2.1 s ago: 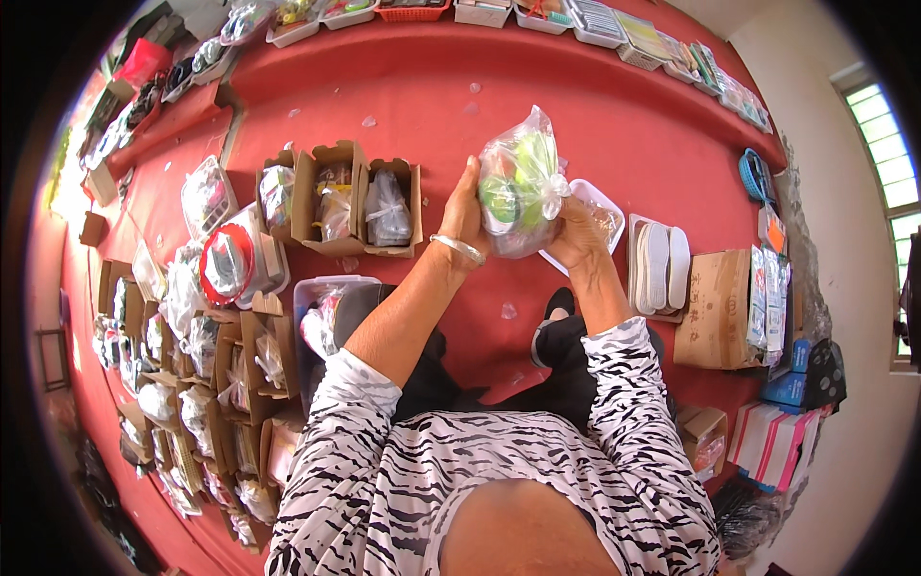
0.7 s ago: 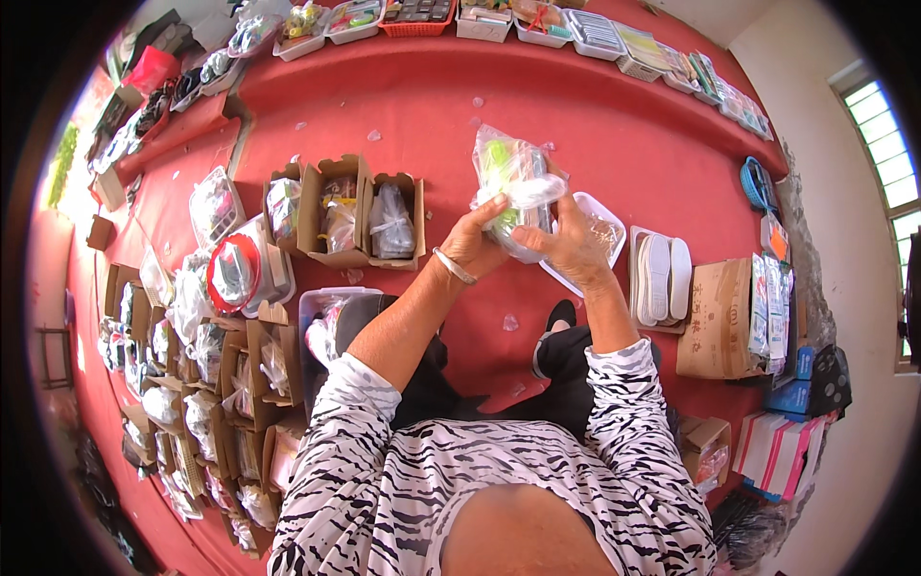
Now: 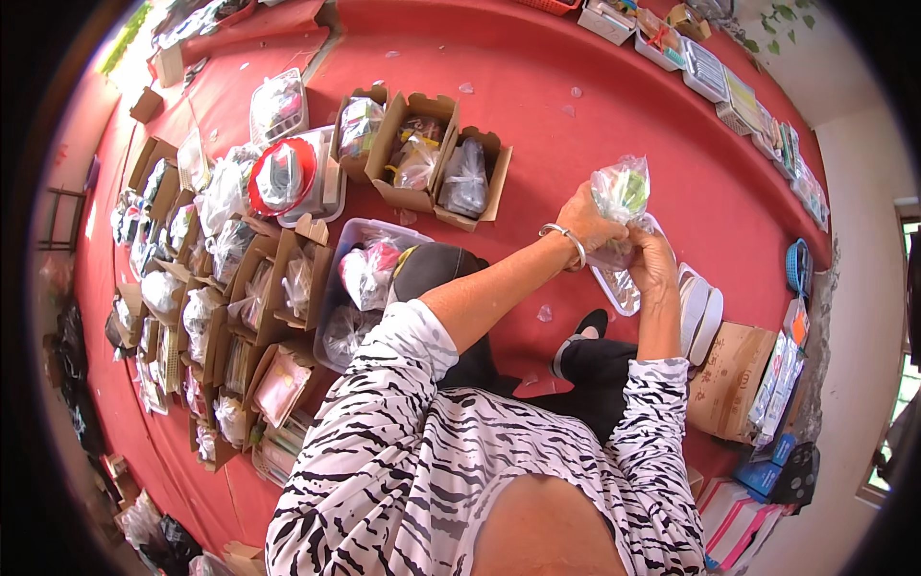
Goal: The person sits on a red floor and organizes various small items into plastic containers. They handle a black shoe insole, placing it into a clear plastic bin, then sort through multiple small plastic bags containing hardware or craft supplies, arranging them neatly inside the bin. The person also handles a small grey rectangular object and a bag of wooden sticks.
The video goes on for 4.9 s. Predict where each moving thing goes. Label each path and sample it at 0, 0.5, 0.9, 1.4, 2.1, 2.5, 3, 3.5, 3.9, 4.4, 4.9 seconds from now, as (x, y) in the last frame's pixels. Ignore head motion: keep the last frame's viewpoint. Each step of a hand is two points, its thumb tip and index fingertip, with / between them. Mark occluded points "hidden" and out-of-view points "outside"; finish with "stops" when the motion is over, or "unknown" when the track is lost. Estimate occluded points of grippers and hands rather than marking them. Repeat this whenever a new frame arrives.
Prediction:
knotted clear bag of green items: (619, 202) (565, 201) (525, 254) (499, 235) stops
white plastic tray: (625, 274) (625, 274) (625, 274) (625, 274) (661, 277) (639, 268) (644, 270) (621, 275) (647, 257) (694, 251) (686, 242)
left hand: (626, 233)/(610, 193) (626, 231)/(642, 171) (584, 299)/(579, 289) (571, 294)/(577, 285) (572, 300)/(575, 284) (553, 304)/(562, 288) (558, 312)/(568, 296) (567, 325)/(581, 310) (561, 324)/(571, 309) (575, 294)/(579, 279) (633, 225)/(613, 170)
right hand: (630, 221)/(625, 215) (598, 207)/(588, 203) (546, 271)/(550, 269) (496, 265)/(498, 267) (676, 285)/(679, 288) (637, 301)/(634, 301) (644, 293)/(642, 294) (590, 283)/(590, 284) (641, 271)/(642, 268) (714, 277)/(718, 289) (720, 280)/(720, 287)

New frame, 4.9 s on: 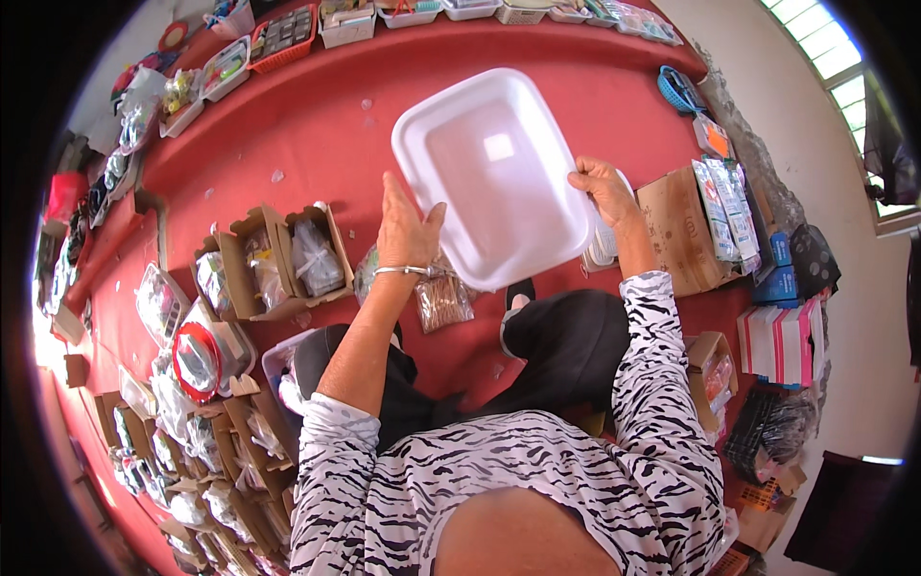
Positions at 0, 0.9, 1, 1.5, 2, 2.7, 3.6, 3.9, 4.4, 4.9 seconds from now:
white plastic tray: (492, 179) (444, 170) (452, 169) (451, 173) (457, 165) (481, 140) (531, 179) (522, 186) (526, 204) (526, 204)
left hand: (438, 203)/(385, 173) (386, 211)/(377, 215) (394, 210)/(384, 212) (390, 212)/(379, 215) (399, 204)/(385, 195) (383, 178)/(395, 206) (377, 190)/(397, 180) (387, 204)/(405, 202) (410, 226)/(416, 224) (294, 361)/(264, 328)
right hand: (569, 177)/(575, 183) (534, 211)/(554, 204) (539, 208)/(548, 209) (532, 213)/(530, 215) (541, 208)/(542, 209) (561, 190)/(564, 189) (589, 195)/(591, 200) (573, 206)/(575, 208) (530, 218)/(537, 210) (475, 272)/(478, 239)

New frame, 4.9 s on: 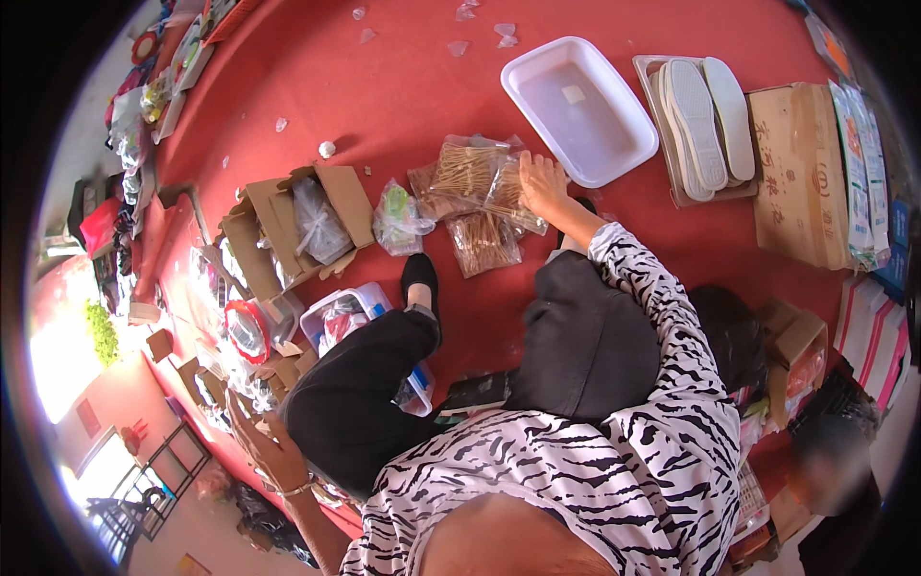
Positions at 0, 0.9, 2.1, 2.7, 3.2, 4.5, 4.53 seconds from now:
clear bag of wooden sticks: (515, 194) (586, 135) (596, 137) stops
clear bag of wooden sticks: (468, 168) (468, 168) (475, 161) (563, 94) (567, 107) stops
left hand: (266, 407)/(232, 386) (292, 342)/(265, 301) (295, 345)/(274, 304) (297, 343)/(286, 310) (299, 345)/(294, 319) stops
right hand: (522, 203)/(525, 158) (595, 131)/(614, 105) (489, 159)/(498, 149) (580, 92)/(599, 86) (586, 90)/(589, 87) (575, 105)/(586, 95) (575, 99)/(587, 93)

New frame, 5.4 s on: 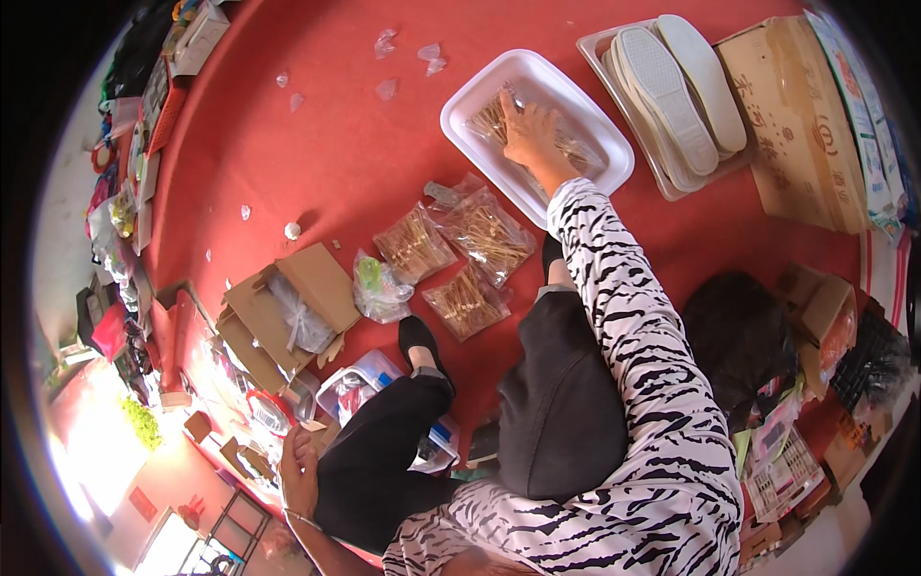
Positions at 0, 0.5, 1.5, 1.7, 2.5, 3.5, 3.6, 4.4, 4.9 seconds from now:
larger clear bag of wooden sticks: (486, 232) (486, 232) (484, 246) (484, 202) (520, 131) (536, 126) (536, 126) hidden hidden
clear bag of wooden sticks: (414, 246) (414, 246) (414, 246) (414, 246) (414, 246) (413, 254) (414, 263) (525, 126) (517, 119)
right hand: (503, 141)/(507, 89) (519, 157)/(526, 116) (497, 252)/(509, 232) (516, 210)/(528, 192) (525, 152)/(516, 112) (418, 243)/(394, 219) (425, 253)/(414, 237) (535, 168)/(549, 164) (529, 131)/(543, 123)

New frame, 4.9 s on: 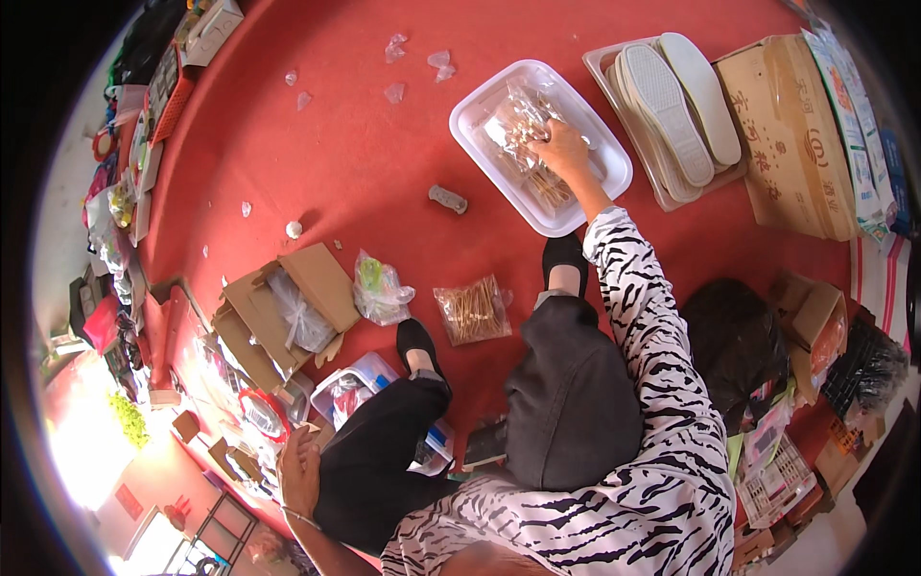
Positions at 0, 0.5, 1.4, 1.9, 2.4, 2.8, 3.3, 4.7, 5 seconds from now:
clear bag of wooden sticks: (472, 311) (472, 311) (472, 311) (472, 311) (472, 311) (472, 311) (472, 311) (553, 184) (554, 181)
right hand: (535, 139)/(548, 133) (532, 166)/(533, 178) (525, 139)/(537, 108) (529, 148)/(531, 154) (540, 152)/(551, 122) (520, 159)/(513, 125) (487, 172)/(483, 148) (565, 185)/(573, 164) (567, 186)/(579, 172)

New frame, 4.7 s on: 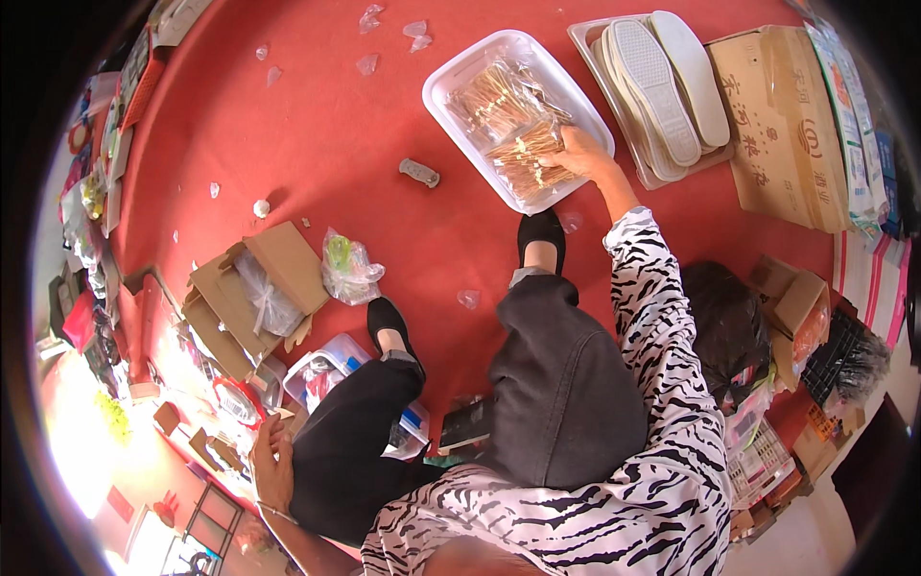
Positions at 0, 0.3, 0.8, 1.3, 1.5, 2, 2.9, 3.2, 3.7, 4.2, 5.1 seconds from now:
small grey rectangular folding tool: (419, 173) (419, 173) (419, 173) (419, 173) (414, 171) (409, 177) (229, 397) (286, 353) (252, 336) (230, 374) (198, 411)
left hand: (285, 436)/(277, 416) (285, 434)/(278, 416) (285, 434)/(277, 414) (288, 442)/(278, 423) (286, 442)/(278, 422) (287, 446)/(276, 424) (203, 414)/(230, 384) (244, 396)/(256, 389) (213, 396)/(239, 362) (210, 416)/(216, 407) (230, 469)/(181, 443)
right hand: (545, 160)/(553, 139) (546, 161)/(559, 147) (515, 140)/(512, 102) (425, 198)/(431, 197) (413, 191)/(416, 186) (411, 185)/(415, 187) (220, 468)/(231, 434) (255, 410)/(264, 369) (259, 400)/(244, 369) (237, 416)/(167, 398) (206, 467)/(165, 441)

